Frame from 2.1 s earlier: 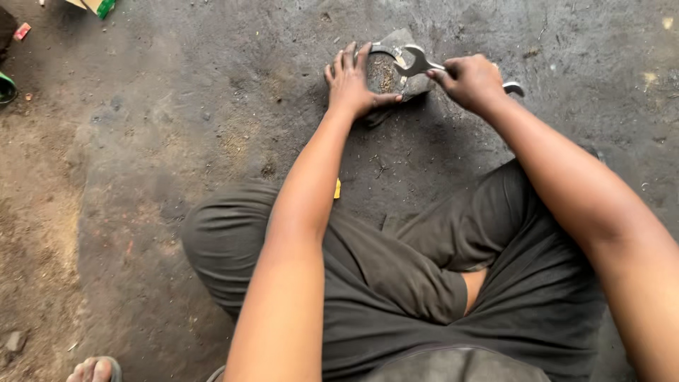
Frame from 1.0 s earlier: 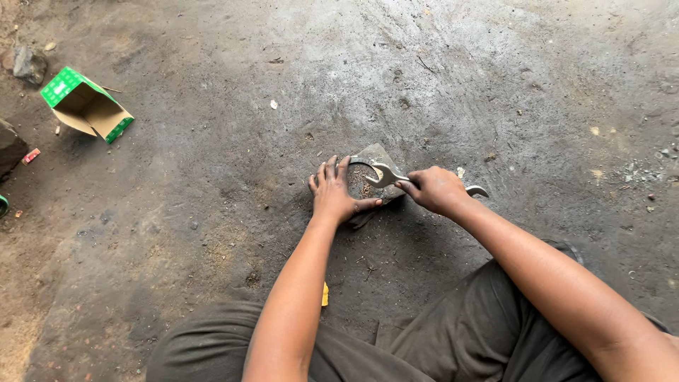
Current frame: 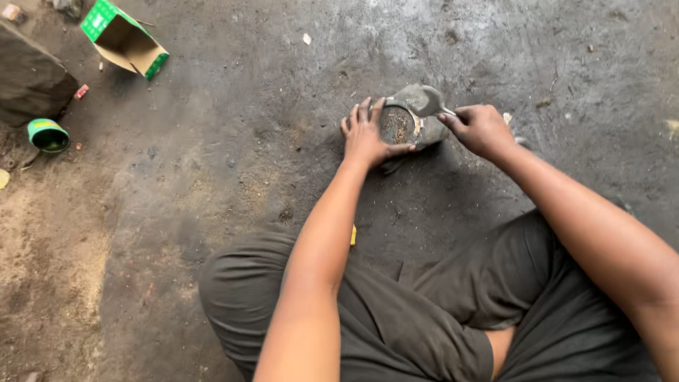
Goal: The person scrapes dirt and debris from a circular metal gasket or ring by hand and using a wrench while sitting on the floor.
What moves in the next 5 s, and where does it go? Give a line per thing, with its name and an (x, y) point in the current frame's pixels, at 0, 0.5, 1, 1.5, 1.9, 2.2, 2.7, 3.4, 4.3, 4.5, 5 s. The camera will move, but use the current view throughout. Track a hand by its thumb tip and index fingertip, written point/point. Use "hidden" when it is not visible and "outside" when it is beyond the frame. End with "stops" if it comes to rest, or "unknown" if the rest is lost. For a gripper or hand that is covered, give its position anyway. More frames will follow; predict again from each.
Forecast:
silver open-ended wrench: (470, 123) (458, 138) (463, 134) (460, 116) (455, 125) (462, 124) (468, 142) (470, 120) (462, 98) (459, 117) (470, 113)
notched metal ring: (395, 124) (389, 124) (389, 120) (379, 131) (383, 125) (386, 127) (391, 128) (395, 116) (381, 103) (382, 113) (386, 113)
left hand: (411, 155)/(379, 101) (409, 151)/(377, 94) (405, 147)/(374, 90) (400, 157)/(366, 102) (407, 154)/(370, 99) (408, 154)/(373, 98) (410, 153)/(375, 97) (415, 145)/(381, 89) (404, 134)/(365, 76) (405, 139)/(367, 83) (407, 138)/(372, 83)
right hand: (444, 125)/(455, 129) (439, 129)/(450, 134) (434, 127)/(453, 139) (446, 103)/(453, 128) (435, 130)/(449, 136) (438, 120)/(449, 125) (439, 134)/(452, 138) (450, 112)/(460, 118) (444, 87)/(452, 102) (429, 117)/(438, 119) (438, 109)/(452, 122)

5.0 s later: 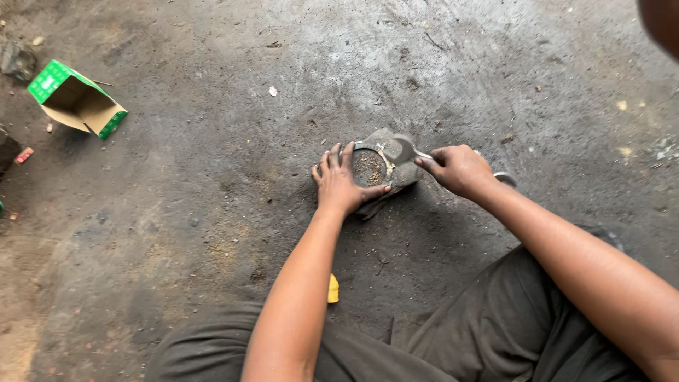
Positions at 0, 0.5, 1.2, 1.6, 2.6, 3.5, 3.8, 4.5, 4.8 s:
left hand: (390, 192)/(350, 140) (391, 189)/(352, 135) (391, 188)/(354, 138) (396, 189)/(358, 137) (392, 194)/(357, 134) (388, 207)/(364, 145) (389, 204)/(365, 143) stops
right hand: (417, 162)/(431, 173) (420, 163)/(427, 158) (416, 170)/(426, 171) (418, 164)/(435, 172) (422, 168)/(440, 178) (424, 163)/(429, 167) (426, 174)/(432, 176) (418, 170)/(426, 171) (418, 176)/(430, 176)

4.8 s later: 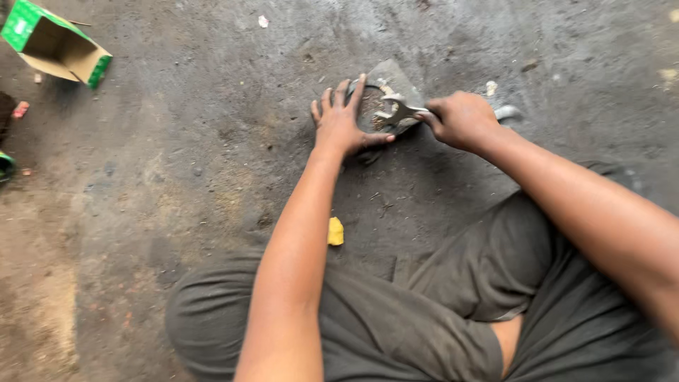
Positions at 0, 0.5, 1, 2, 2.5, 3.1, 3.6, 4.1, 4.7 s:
silver open-ended wrench: (448, 114) (459, 98) (447, 101) (440, 125) (452, 81) (454, 86) (452, 121) (455, 106) (463, 83)
right hand: (419, 120)/(432, 120) (425, 110)/(433, 116) (431, 95)/(434, 105) (410, 106)/(421, 120) (440, 81)/(441, 102) (441, 96)/(439, 102) (434, 112)/(438, 112) (439, 104)/(446, 121) (432, 78)/(440, 94)

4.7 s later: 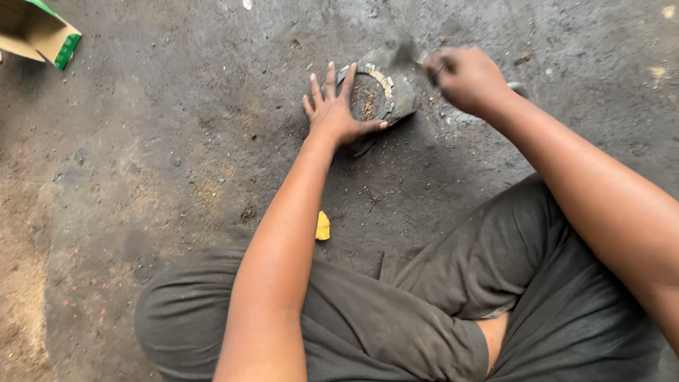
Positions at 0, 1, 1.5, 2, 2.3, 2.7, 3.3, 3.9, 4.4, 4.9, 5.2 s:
silver open-ended wrench: (456, 72) (440, 69) (435, 104) (442, 60) (449, 55) (448, 93) (458, 86) (454, 95) (445, 67) (443, 87) (444, 84)
right hand: (424, 67)/(433, 83) (422, 68)/(426, 88) (417, 101)/(425, 101) (418, 57)/(433, 77) (426, 58)/(434, 76) (412, 87)/(426, 91) (417, 90)/(434, 97) (413, 87)/(428, 92) (425, 70)/(438, 89) (415, 90)/(426, 89) (408, 87)/(426, 96)

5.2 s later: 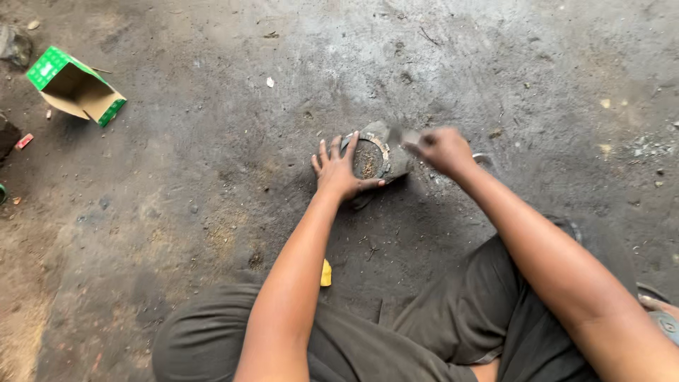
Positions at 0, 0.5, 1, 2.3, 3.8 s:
silver open-ended wrench: (437, 149) (434, 165) (442, 159) (440, 162) (446, 143)
right hand: (407, 149)/(422, 158) (410, 162)/(425, 162) (409, 159)/(422, 164) (417, 152)/(428, 161) (423, 139)/(433, 142)

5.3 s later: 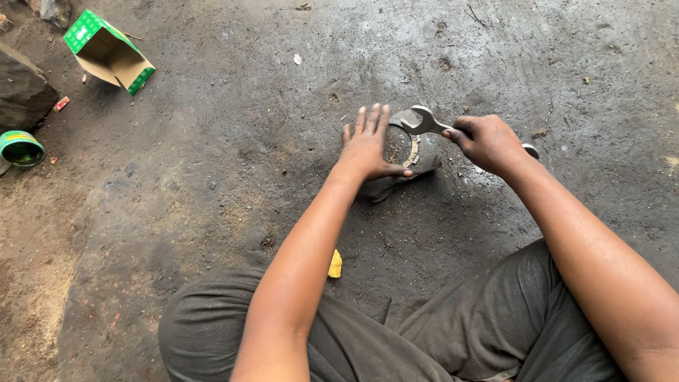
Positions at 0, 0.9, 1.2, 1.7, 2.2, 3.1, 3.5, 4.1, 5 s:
silver open-ended wrench: (469, 136) (470, 143) (468, 152) (469, 138) (477, 139) (472, 139) (450, 118) (486, 95) (467, 116)
right hand: (445, 134)/(454, 137) (451, 145)/(452, 146) (441, 145)/(444, 150) (449, 140)/(447, 141) (448, 143)/(456, 139) (427, 142)/(453, 150) (424, 118)/(434, 127) (471, 74)/(475, 103) (428, 141)/(462, 126)

